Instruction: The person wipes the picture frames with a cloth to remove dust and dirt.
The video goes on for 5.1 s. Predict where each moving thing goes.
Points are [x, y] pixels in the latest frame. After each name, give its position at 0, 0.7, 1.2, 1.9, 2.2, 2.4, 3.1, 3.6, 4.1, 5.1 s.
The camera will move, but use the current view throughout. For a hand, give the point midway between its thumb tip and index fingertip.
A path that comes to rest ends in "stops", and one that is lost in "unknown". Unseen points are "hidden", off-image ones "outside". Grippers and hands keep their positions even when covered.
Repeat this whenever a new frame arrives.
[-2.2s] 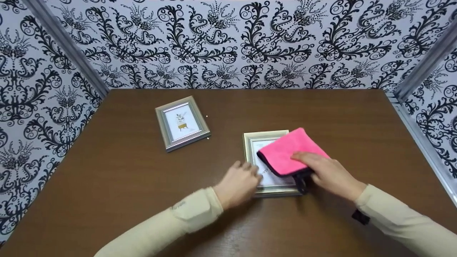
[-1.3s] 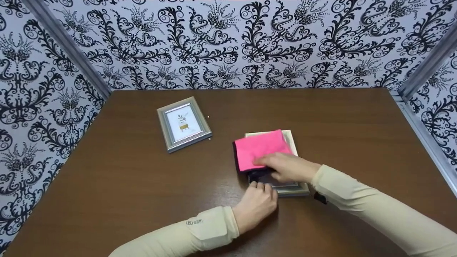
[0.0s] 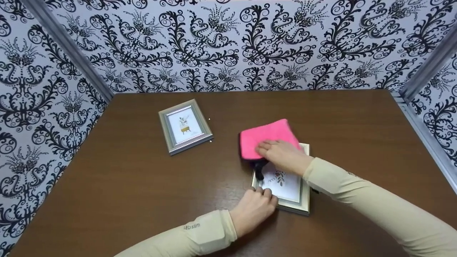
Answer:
pink cloth with black trim: [268, 141] [264, 130] [259, 141] [260, 138] [262, 135] [258, 147] [263, 143] [264, 163] [260, 156] [272, 161]
right hand: [265, 157] [259, 142] [256, 157] [258, 152] [260, 150] [256, 166] [261, 156] [263, 180] [262, 170] [277, 177]

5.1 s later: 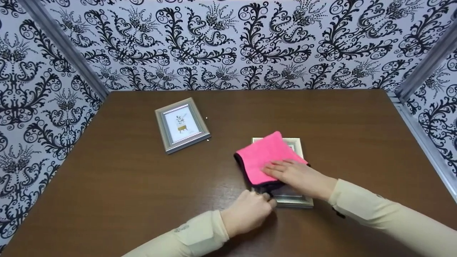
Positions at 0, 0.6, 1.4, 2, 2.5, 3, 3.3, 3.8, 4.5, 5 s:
pink cloth with black trim: [270, 161] [271, 182] [270, 170] [268, 181] [269, 178] [271, 171] [270, 178] [258, 167] [257, 198] [256, 169]
left hand: [268, 208] [251, 139] [259, 142] stops
right hand: [274, 177] [276, 197] [273, 187] [272, 192] [273, 195] [271, 184] [272, 193] [256, 180] [249, 212] [248, 183]

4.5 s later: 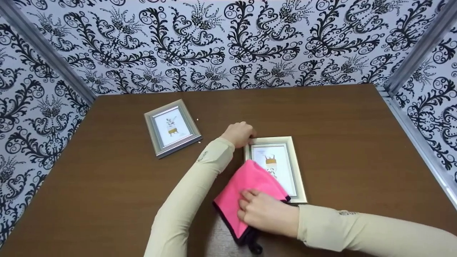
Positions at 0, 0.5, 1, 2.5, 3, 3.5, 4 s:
pink cloth with black trim: [250, 200] [248, 170] [252, 204] [320, 153] [319, 157] [311, 163] [310, 166]
pale gold picture frame: [273, 169] [273, 170] [275, 170] [278, 166] [281, 134] [277, 114] [277, 114]
left hand: [254, 143] [253, 141] [253, 142] [257, 192] [268, 160] [269, 135] [265, 134]
right hand: [243, 215] [242, 185] [249, 222] [336, 155] [334, 161] [328, 167] [325, 170]

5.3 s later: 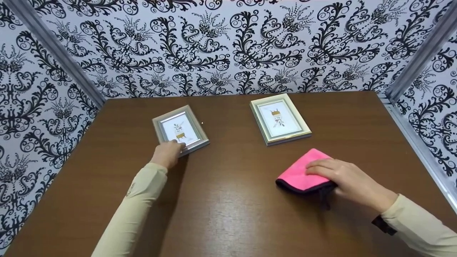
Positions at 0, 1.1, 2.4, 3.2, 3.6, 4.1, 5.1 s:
pink cloth with black trim: [307, 172] [303, 165] [248, 156] [259, 154] [263, 149] [241, 152] [241, 151]
silver-gray picture frame: [180, 131] [247, 187] [269, 199] [268, 199] [267, 200] [270, 195] [271, 194]
left hand: [179, 155] [236, 219] [248, 219] stops
right hand: [322, 178] [319, 170] [250, 167] [267, 164] [270, 161] [248, 162] [246, 164]

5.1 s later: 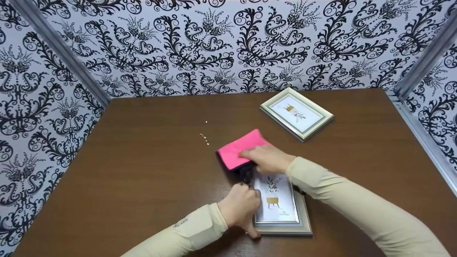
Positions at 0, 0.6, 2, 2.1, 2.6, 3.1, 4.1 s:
pink cloth with black trim: [245, 151] [283, 149] [277, 159] [270, 159] [259, 159] [291, 155] [301, 202]
left hand: [254, 222] [256, 221] [256, 232] stops
right hand: [250, 163] [288, 159] [280, 171] [271, 171] [266, 171] [298, 166] [309, 213]

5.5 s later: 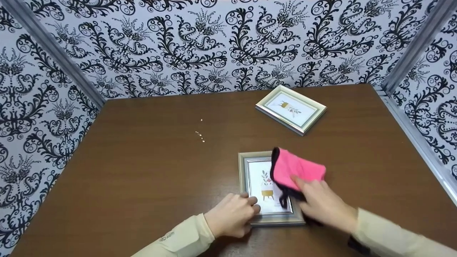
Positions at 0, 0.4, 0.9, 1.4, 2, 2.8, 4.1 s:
pink cloth with black trim: [296, 172] [301, 192] [288, 152] [284, 155] [248, 157] [278, 163] [264, 170]
right hand: [298, 189] [300, 208] [287, 163] [279, 161] [253, 173] [273, 176] [278, 189]

